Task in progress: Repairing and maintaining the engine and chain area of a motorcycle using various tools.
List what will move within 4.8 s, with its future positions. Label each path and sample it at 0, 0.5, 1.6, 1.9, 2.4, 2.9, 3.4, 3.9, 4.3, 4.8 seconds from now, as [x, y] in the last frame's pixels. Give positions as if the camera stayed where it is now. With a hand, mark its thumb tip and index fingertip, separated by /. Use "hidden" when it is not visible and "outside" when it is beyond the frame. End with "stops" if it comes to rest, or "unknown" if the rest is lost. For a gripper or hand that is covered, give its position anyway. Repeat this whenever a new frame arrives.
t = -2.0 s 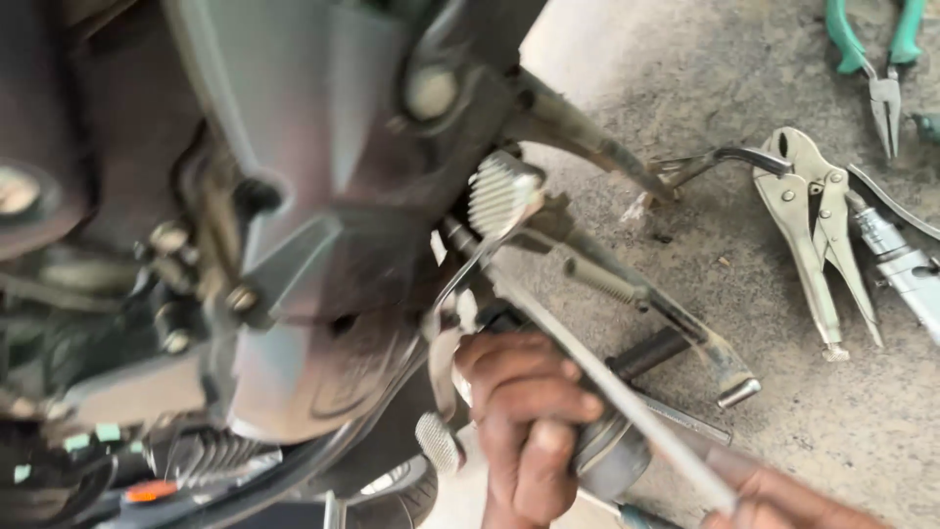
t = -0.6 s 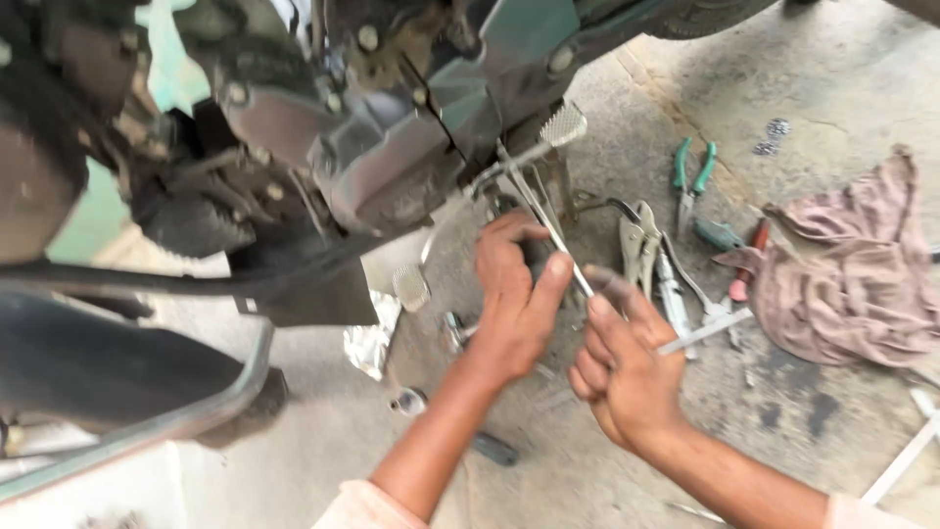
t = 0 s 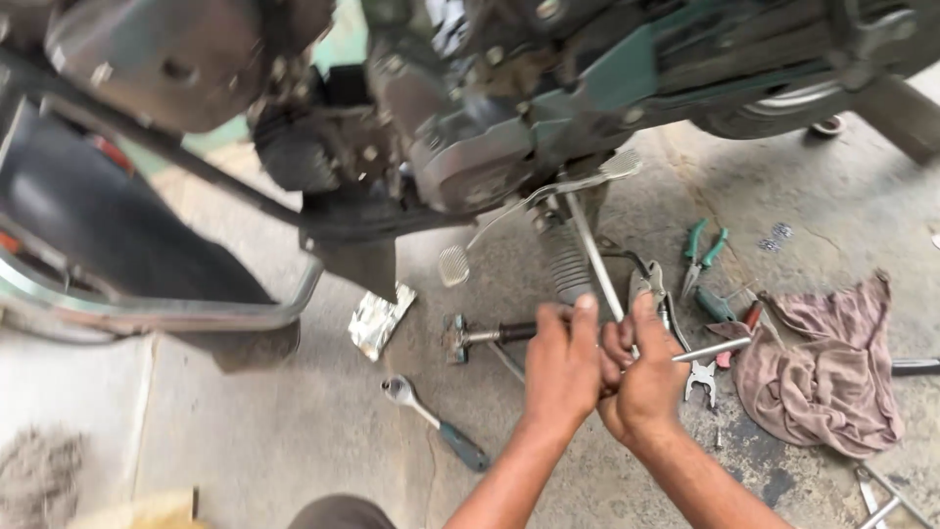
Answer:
steel T-handle socket wrench: [609, 297] [621, 298] [597, 281] [622, 288] [649, 300] [633, 290] [641, 285] [642, 278] [653, 294] [645, 292]
left hand: [584, 296]/[576, 322] [639, 300]/[634, 337] [604, 308]/[636, 330] [620, 292]/[640, 307] [660, 294]/[676, 310] [643, 269]/[660, 271] [656, 272]/[665, 276] [654, 269]/[655, 255] [657, 274]/[661, 262] [652, 271]/[649, 246]
right hand: [646, 298]/[632, 339] [663, 308]/[637, 327] [582, 356]/[587, 342] [638, 369]/[652, 334] [684, 375]/[685, 337] [713, 364]/[645, 388] [695, 353]/[670, 374] [693, 383]/[719, 384] [667, 395]/[646, 371] [671, 416]/[659, 401]

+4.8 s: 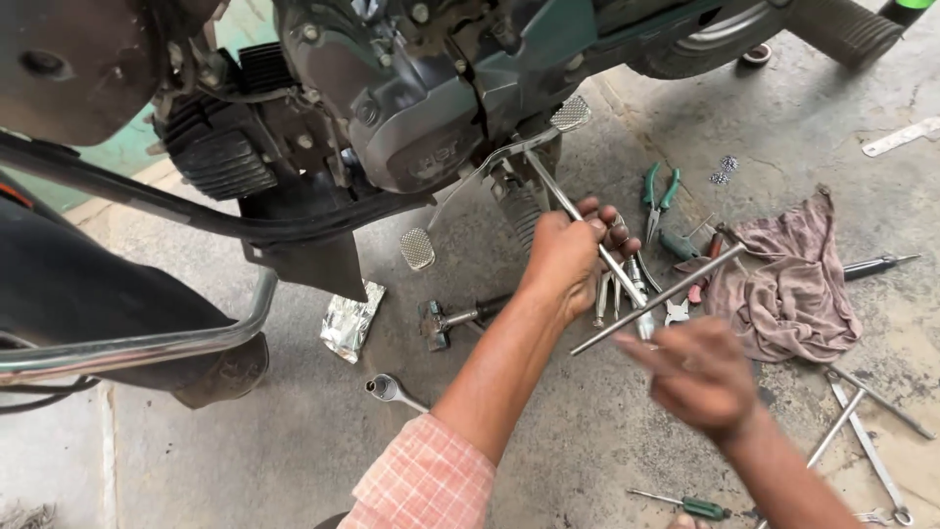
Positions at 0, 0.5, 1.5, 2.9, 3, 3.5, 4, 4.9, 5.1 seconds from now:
steel T-handle socket wrench: [599, 247] [598, 246] [603, 245] [612, 263] [615, 265] [609, 264] [624, 258] [614, 256] [614, 247]
left hand: [602, 226]/[597, 204] [601, 221]/[596, 201] [602, 218]/[597, 195] [627, 210]/[611, 218] [624, 205]/[603, 216] [621, 203]/[608, 211] [621, 201]/[601, 209] [627, 192]/[626, 197] [627, 195]/[615, 201]
right hand: [637, 353]/[623, 339] [628, 392]/[635, 361] [640, 388]/[630, 370] [662, 316]/[692, 283] [629, 336]/[637, 299] [659, 311]/[669, 296] [651, 348]/[628, 329] [683, 336]/[681, 304] [661, 319]/[684, 275]

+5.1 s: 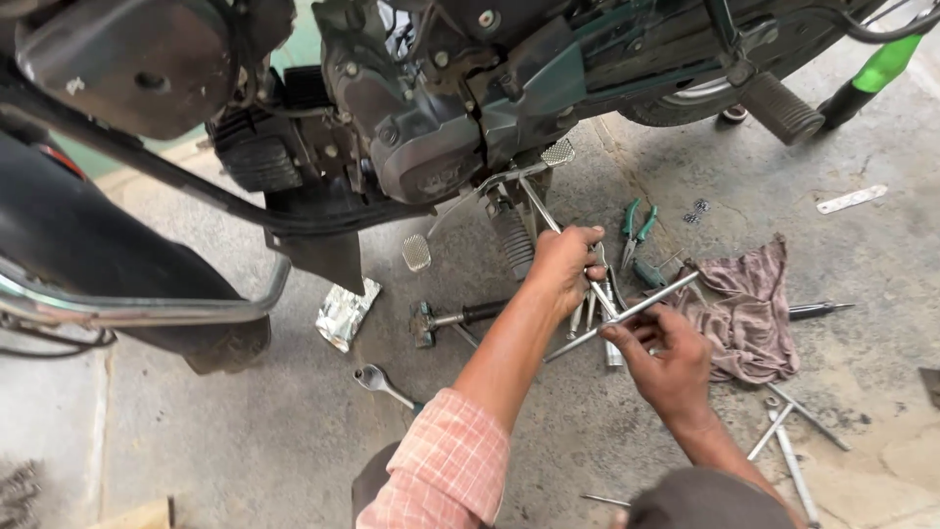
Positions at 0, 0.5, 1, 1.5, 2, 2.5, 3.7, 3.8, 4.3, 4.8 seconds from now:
steel T-handle socket wrench: [582, 270] [592, 275] [594, 272] [596, 266] [601, 271] [595, 276] [594, 282] [594, 281] [593, 277] [601, 283]
left hand: [597, 229]/[587, 233] [596, 224]/[585, 226] [593, 219]/[577, 212] [588, 214]/[571, 205] [588, 210]/[568, 198] [616, 236]/[600, 236] [600, 227]/[590, 228] [600, 226]/[586, 229] [604, 219]/[597, 222] [599, 213]/[593, 217]
right hand: [613, 333]/[634, 299] [648, 350]/[628, 369] [626, 364]/[626, 350] [665, 373]/[628, 378] [677, 343]/[637, 372] [628, 342]/[629, 315] [650, 384]/[632, 369] [645, 364]/[629, 343] [654, 345]/[649, 325] [703, 416]/[681, 410]

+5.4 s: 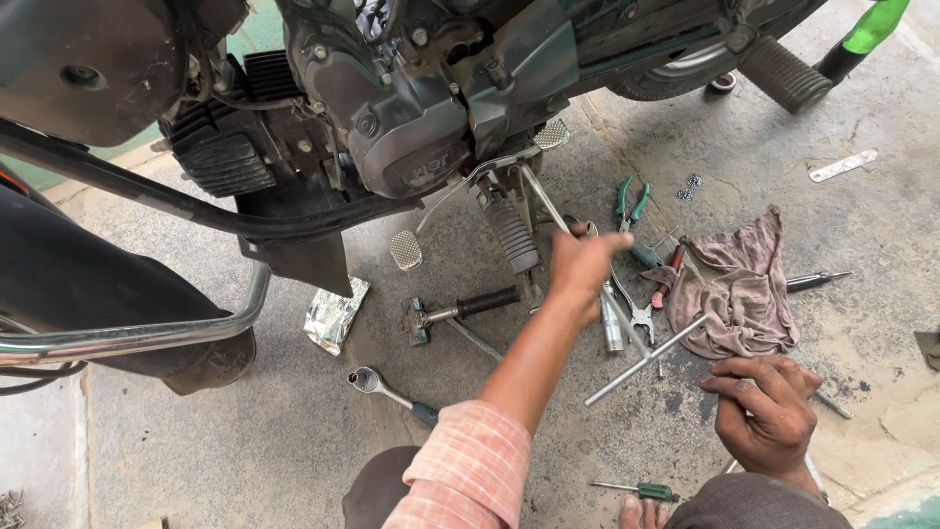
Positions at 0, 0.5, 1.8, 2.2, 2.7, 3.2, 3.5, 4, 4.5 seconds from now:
steel T-handle socket wrench: [599, 287] [545, 374] [543, 393] [543, 391] [553, 389] stops
dark sprocket cover: [520, 76] [520, 76] [607, 48] [675, 101] [712, 254] [723, 319] [699, 328] [681, 342] [649, 349]
left hand: [627, 240]/[586, 231] [578, 354]/[554, 338] [561, 372]/[532, 358] [560, 374]/[533, 356] [556, 371]/[536, 353] [544, 362]/[538, 350] [547, 356]/[540, 345] [550, 354]/[534, 354] [541, 342]/[547, 351]
right hand: [729, 387]/[707, 384] [557, 153]/[648, 34] [578, 41]/outside [662, 173]/[740, 25] [722, 343]/[810, 184] [765, 405]/[828, 227] [739, 402]/[782, 238] [717, 378]/[734, 281] [702, 337]/[675, 339]

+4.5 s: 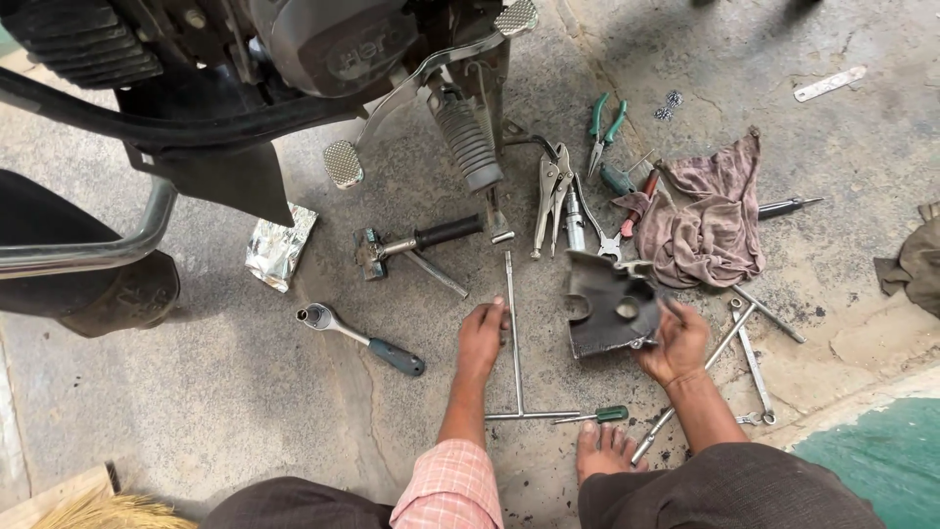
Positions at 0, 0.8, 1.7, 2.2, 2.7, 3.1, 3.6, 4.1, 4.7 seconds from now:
dark sprocket cover: [613, 304] [607, 323] [547, 327] [556, 318] [578, 316] [608, 293] [657, 287] [823, 274] [816, 259]
left hand: [500, 299]/[507, 309] [549, 298]/[533, 272] [493, 305]/[491, 295] [504, 297]/[501, 288] [522, 294]/[519, 285] [540, 285]/[537, 277] [588, 280]/[589, 271] [576, 272]/[579, 259] [467, 287]/[465, 274]
right hand: [667, 291]/[639, 294] [668, 311]/[649, 310] [652, 301]/[642, 276] [613, 329]/[625, 297] [637, 298]/[642, 281] [672, 295]/[653, 300] [693, 291]/[688, 289] [829, 302]/[808, 297] [807, 292]/[788, 286]

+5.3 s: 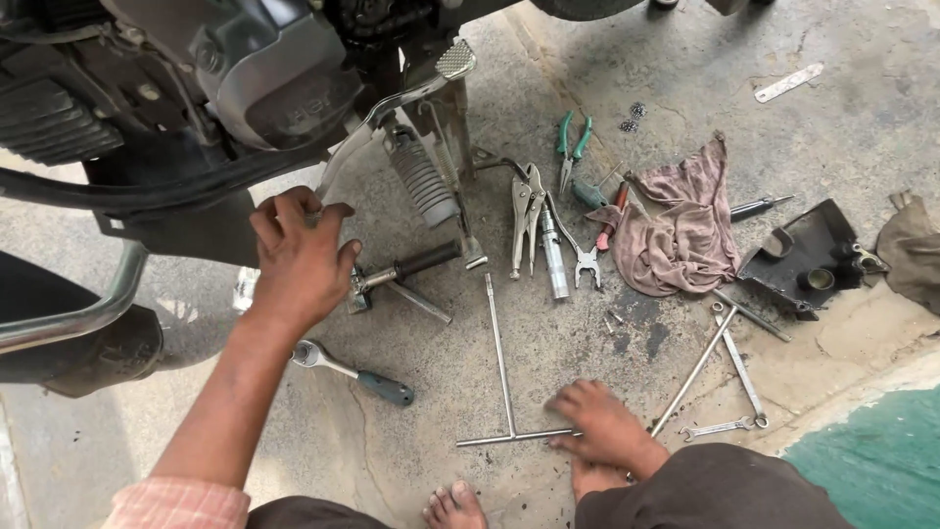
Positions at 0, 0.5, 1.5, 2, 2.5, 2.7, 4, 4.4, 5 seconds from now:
steel T-handle socket wrench: [501, 367] [482, 354] [473, 343] stops
pink rag: [674, 228] [674, 228] [677, 254] [594, 416] [581, 372] [581, 372] [581, 372] [587, 389] [573, 350]
left hand: [356, 251]/[349, 216] [358, 256]/[350, 222] [365, 259]/[353, 224] [335, 212]/[316, 200] [355, 204]/[330, 195] [364, 192]/[348, 189] [364, 203]/[313, 180] [353, 199]/[312, 180] [342, 201]/[292, 168]
right hand: [549, 445]/[544, 401] [526, 431]/[522, 421] [712, 220]/[703, 197] [616, 400]/[621, 375] [702, 395]/[721, 379] [690, 419]/[712, 383] [652, 367]/[660, 346] [583, 420]/[587, 360] [558, 343]/[544, 316]

